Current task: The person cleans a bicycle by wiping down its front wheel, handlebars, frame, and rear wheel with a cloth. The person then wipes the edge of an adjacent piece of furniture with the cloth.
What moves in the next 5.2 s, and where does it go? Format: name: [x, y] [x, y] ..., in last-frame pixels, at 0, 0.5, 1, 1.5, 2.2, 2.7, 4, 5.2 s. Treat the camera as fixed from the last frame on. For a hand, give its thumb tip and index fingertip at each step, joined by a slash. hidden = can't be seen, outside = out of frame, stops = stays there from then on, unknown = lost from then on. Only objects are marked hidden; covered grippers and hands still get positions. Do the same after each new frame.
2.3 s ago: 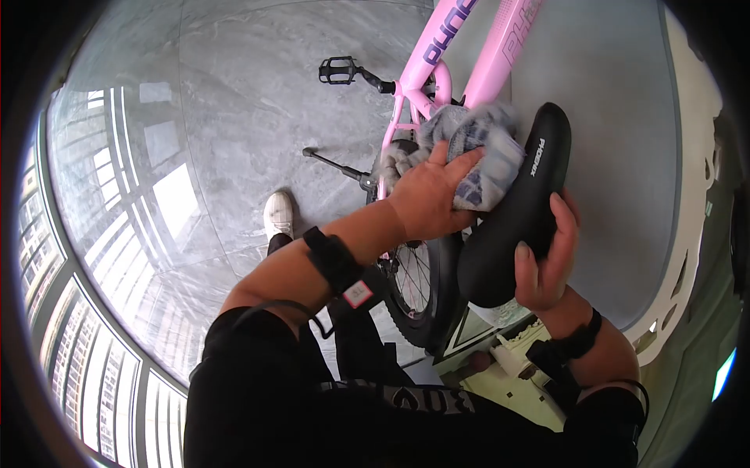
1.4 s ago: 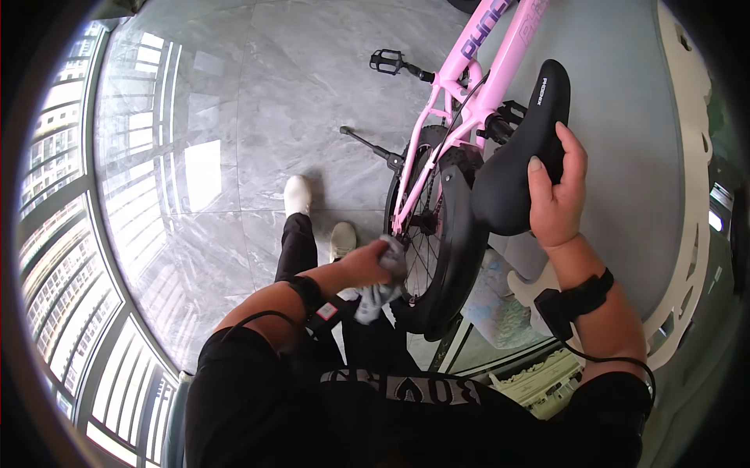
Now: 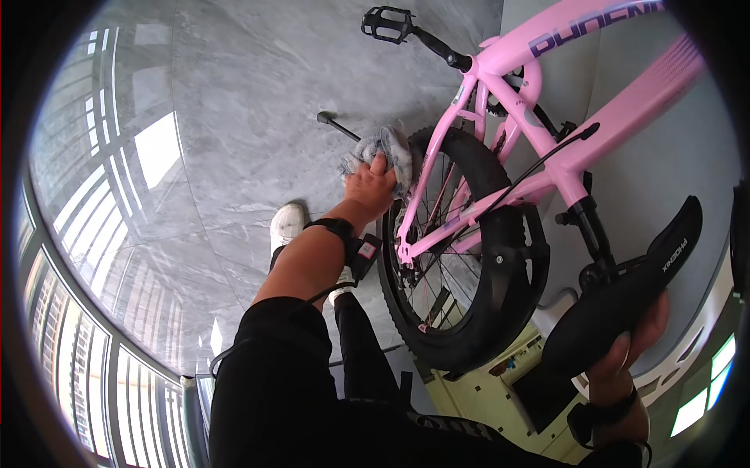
gray patterned cloth: [382, 157] [331, 122] [361, 153] [402, 183] [387, 206] [356, 223] [477, 198] [405, 260]
left hand: [387, 196]/[395, 173] [326, 144]/[330, 132] [367, 171]/[357, 151] [410, 195]/[407, 162] [401, 245]/[407, 224] [371, 248]/[365, 225] [461, 248]/[482, 208] [413, 307]/[421, 278]
right hand: [627, 341]/[659, 278] [612, 312]/[635, 270] [629, 344]/[661, 286] [624, 334]/[663, 280] [629, 332]/[664, 283] [634, 329]/[658, 284] [636, 322]/[657, 281] [633, 317]/[657, 287]

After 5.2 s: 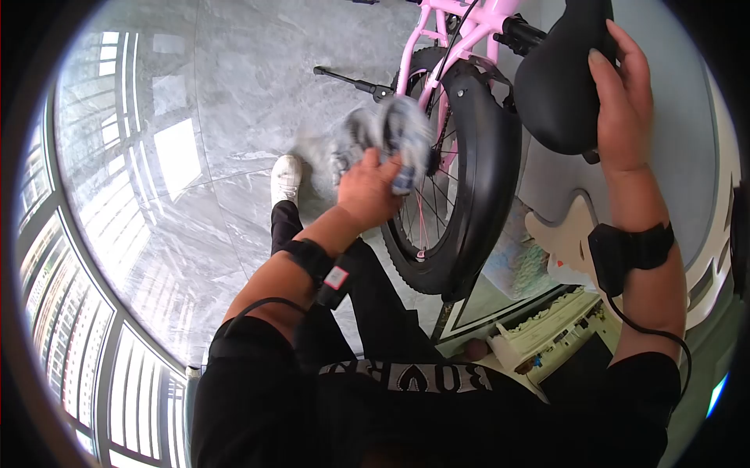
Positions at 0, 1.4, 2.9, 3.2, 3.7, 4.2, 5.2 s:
gray patterned cloth: [381, 138] [404, 182] [387, 142] [400, 146] [379, 214] [362, 229] [397, 201]
left hand: [396, 196]/[400, 160] [416, 223]/[402, 193] [384, 184]/[396, 169] [388, 182]/[392, 169] [390, 235]/[383, 209] [366, 239]/[372, 217] [416, 230]/[405, 206]
right hand: [599, 56]/[601, 24] [606, 65]/[617, 36] [594, 58]/[605, 30] [600, 59]/[607, 32] [601, 58]/[608, 32] [597, 52]/[600, 26] [598, 57]/[601, 28]

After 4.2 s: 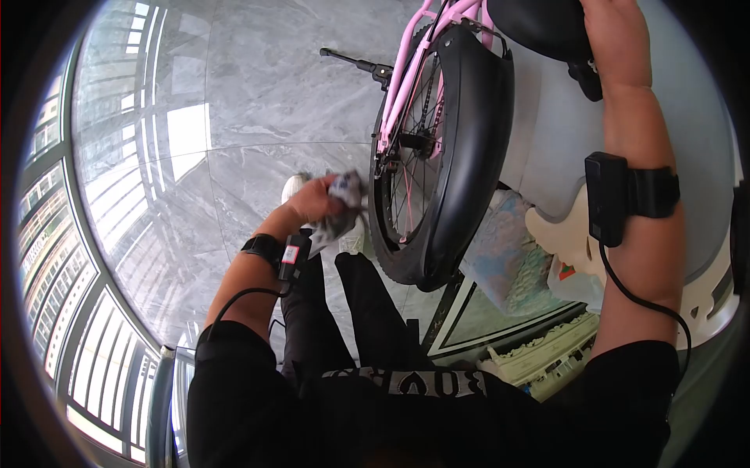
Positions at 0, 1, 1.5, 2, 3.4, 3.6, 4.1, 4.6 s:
gray patterned cloth: [340, 201] [382, 176] [383, 180] [376, 184] [352, 204] [366, 179] [444, 315] [520, 245]
left hand: [343, 212]/[353, 191] [400, 210]/[391, 183] [402, 214]/[386, 187] [398, 220]/[388, 184] [356, 249]/[354, 201] [373, 223]/[367, 189] [433, 371]/[441, 296] [621, 42]/outside
right hand: outside outside outside outside outside [594, 109]/[609, 66] [474, 356]/[472, 285] [496, 293]/[529, 253]

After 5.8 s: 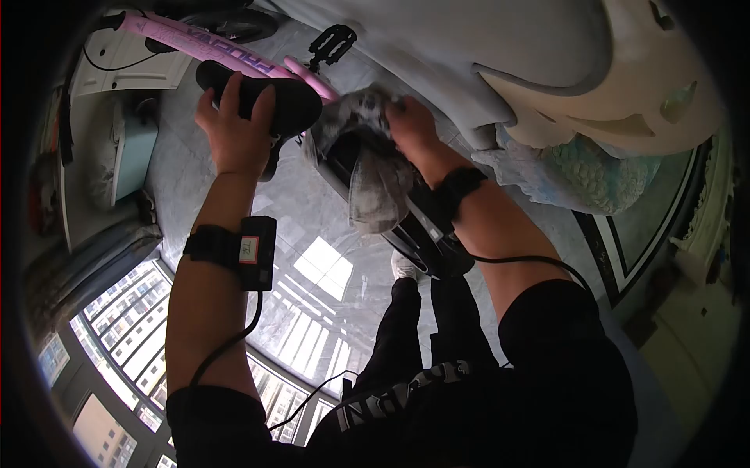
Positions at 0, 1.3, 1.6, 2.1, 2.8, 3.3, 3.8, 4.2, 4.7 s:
gray patterned cloth: [369, 152] [444, 266] [466, 258] [352, 97] [387, 154] [399, 144] [437, 190] [414, 185] [391, 162]
left hand: [271, 94]/[236, 75] [278, 80]/[241, 72] [280, 81]/[243, 74] [277, 85]/[246, 75] stops
right hand: [383, 104]/[394, 101] [457, 243]/[454, 233] [473, 226]/[471, 224] [346, 67]/[357, 61] [386, 145]/[390, 129] [383, 125]/[393, 110] [446, 187]/[427, 174] [405, 184]/[403, 160] [391, 166]/[386, 143]

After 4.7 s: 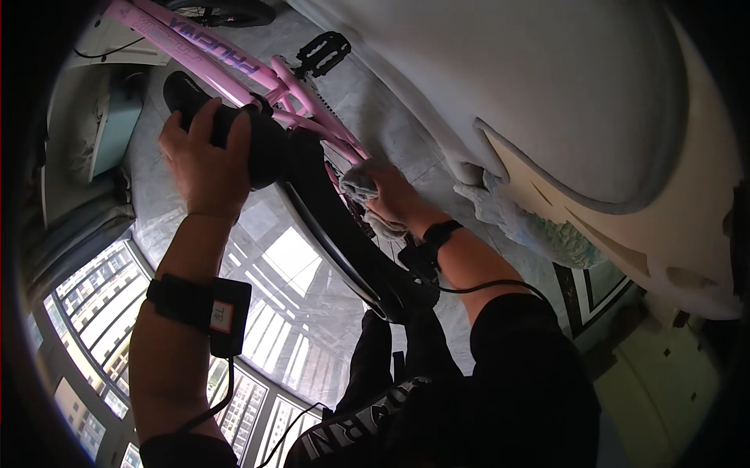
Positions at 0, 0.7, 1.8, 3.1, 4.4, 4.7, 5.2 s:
gray patterned cloth: [368, 197] [401, 198] [375, 166] [367, 123] [413, 185] [402, 174] [413, 209]
left hand: [242, 120]/[215, 102] [246, 120]/[214, 101] [237, 120]/[212, 103] [242, 125]/[214, 103] [231, 130]/[218, 109] [236, 127]/[222, 108] [226, 116]/[216, 101]
right hand: [368, 201]/[366, 175] [398, 206]/[401, 194] [379, 179]/[380, 155] [376, 137]/[371, 132] [413, 184]/[419, 174] [403, 185]/[404, 171] [419, 218]/[419, 206]

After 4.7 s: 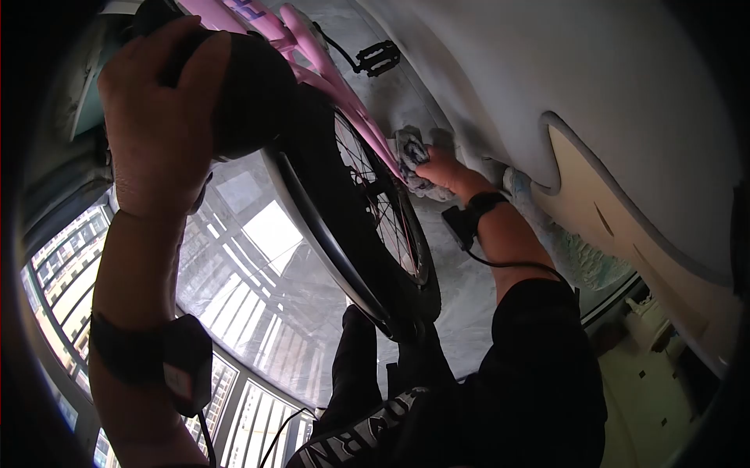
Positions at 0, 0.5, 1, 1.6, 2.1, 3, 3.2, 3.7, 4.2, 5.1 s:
gray patterned cloth: [415, 159] [419, 200] [451, 132] [458, 248] [463, 207] [430, 236] [455, 243] [479, 281] [421, 323] [419, 318]
left hand: [218, 55]/[205, 28] [207, 38]/[199, 21] [202, 30]/[195, 10] [186, 15]/[184, 5] [220, 11]/[210, 8] [225, 32]/[216, 38] [228, 32]/[217, 37] [209, 39]/[199, 39] [228, 39]/[217, 38] [186, 18]/[185, 13]
right hand: [416, 172]/[416, 156] [426, 212]/[425, 197] [456, 151]/[443, 118] [472, 260]/[458, 234] [464, 217]/[469, 201] [438, 247]/[434, 237] [466, 253]/[455, 236] [471, 294]/[474, 268] [417, 306]/[440, 278] [420, 304]/[431, 288]

